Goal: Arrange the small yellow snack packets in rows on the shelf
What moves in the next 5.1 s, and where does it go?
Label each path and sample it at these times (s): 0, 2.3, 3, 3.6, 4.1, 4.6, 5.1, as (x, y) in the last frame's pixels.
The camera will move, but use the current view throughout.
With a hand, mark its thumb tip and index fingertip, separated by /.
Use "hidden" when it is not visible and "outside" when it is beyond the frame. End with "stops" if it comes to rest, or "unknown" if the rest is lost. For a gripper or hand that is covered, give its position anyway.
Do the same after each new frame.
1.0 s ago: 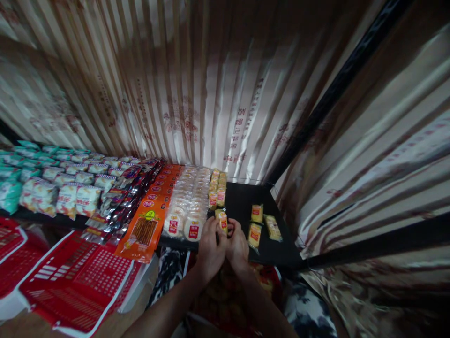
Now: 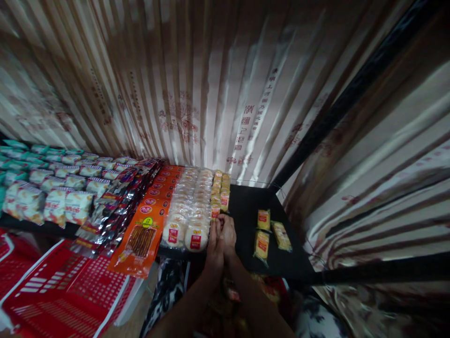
small yellow snack packet: hidden hidden hidden (232, 289) (237, 222) (228, 208) (225, 209)
left hand: (224, 234)/(220, 223) (213, 272)/(215, 271) (216, 288)/(213, 271) (226, 306)/(223, 282) (231, 243)/(227, 227) (227, 231)/(224, 220) (224, 232)/(223, 222)
right hand: (219, 221)/(217, 219) (214, 265)/(215, 260) (223, 282)/(220, 275) (234, 307)/(233, 288) (239, 228)/(240, 219) (232, 214)/(232, 207) (228, 212)/(229, 207)

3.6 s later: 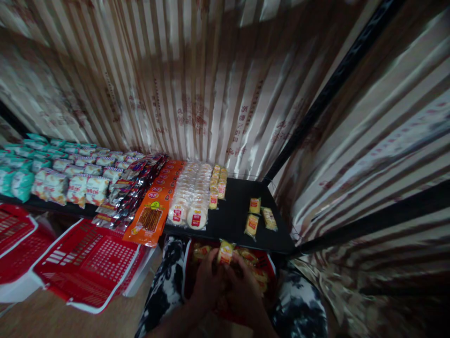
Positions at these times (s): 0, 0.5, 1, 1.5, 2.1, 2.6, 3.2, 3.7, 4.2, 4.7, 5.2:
small yellow snack packet: (226, 253) (231, 204) (225, 196) stops
left hand: (221, 265)/(219, 251) (226, 219)/(223, 208) (223, 212)/(221, 204) (221, 213)/(221, 207) (221, 215)/(220, 206) (221, 216)/(220, 207) (228, 213)/(227, 199) stops
right hand: (227, 265)/(227, 255) (234, 208)/(235, 203) (228, 199)/(229, 195) (225, 198)/(226, 195) (225, 198)/(226, 196) (227, 199)/(228, 197) (233, 175)/(230, 173) (220, 165)/(218, 167) (219, 169)/(217, 166) (218, 173)/(216, 172) (233, 171)/(231, 169)

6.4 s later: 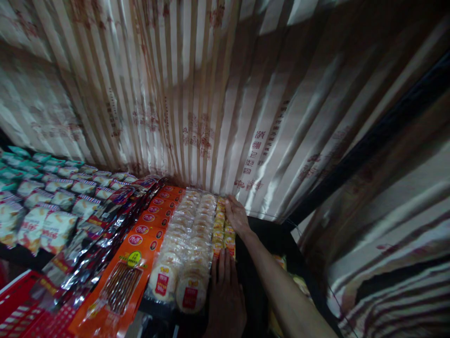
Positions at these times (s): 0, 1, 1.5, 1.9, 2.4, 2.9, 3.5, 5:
small yellow snack packet: hidden hidden hidden hidden outside outside outside (227, 259)
left hand: (240, 284)/(234, 258) outside outside outside outside outside outside (228, 304)/(226, 272)
right hand: (226, 202)/(223, 200) outside outside unknown

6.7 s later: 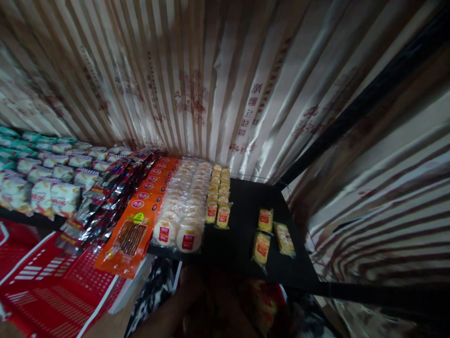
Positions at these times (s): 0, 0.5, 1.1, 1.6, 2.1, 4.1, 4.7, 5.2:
small yellow snack packet: hidden hidden hidden (225, 287) (235, 267) (234, 175) stops
small yellow snack packet: (262, 249) (262, 249) (262, 249) (262, 249) (262, 249) (262, 249) (264, 249) (262, 260)

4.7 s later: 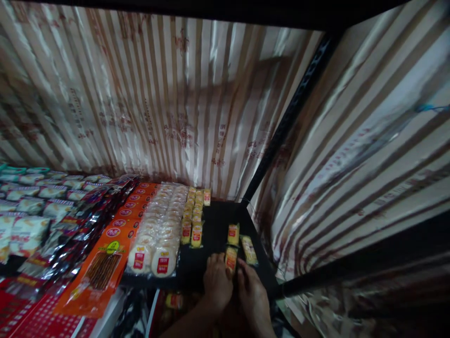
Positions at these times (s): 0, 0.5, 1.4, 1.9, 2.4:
small yellow snack packet: (231, 260) (229, 270) (211, 201) (207, 197) (207, 202)
left hand: (225, 269)/(225, 256) (220, 280)/(225, 276) (216, 212)/(213, 206) (211, 210)/(208, 206) (225, 211)/(225, 205)
right hand: (241, 270)/(237, 262) (228, 289)/(226, 278) (214, 208)/(212, 205) unknown

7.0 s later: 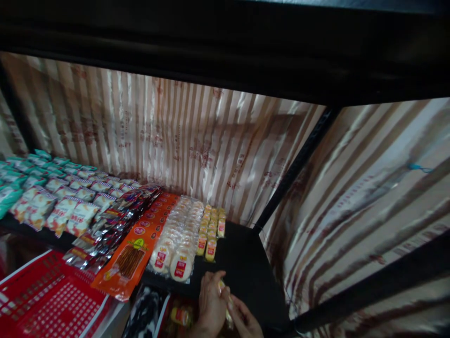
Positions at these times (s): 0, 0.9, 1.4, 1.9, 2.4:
small yellow snack packet: (224, 294) (232, 260) (226, 237) (221, 232) (222, 231)
left hand: (223, 291)/(225, 275) (227, 261)/(226, 246) (230, 255)/(227, 245) (228, 247)/(225, 240) (232, 244)/(229, 237)
right hand: (231, 308)/(227, 299) (233, 271)/(233, 268) (227, 243)/(227, 242) (225, 243)/(223, 237) (225, 246)/(223, 238)

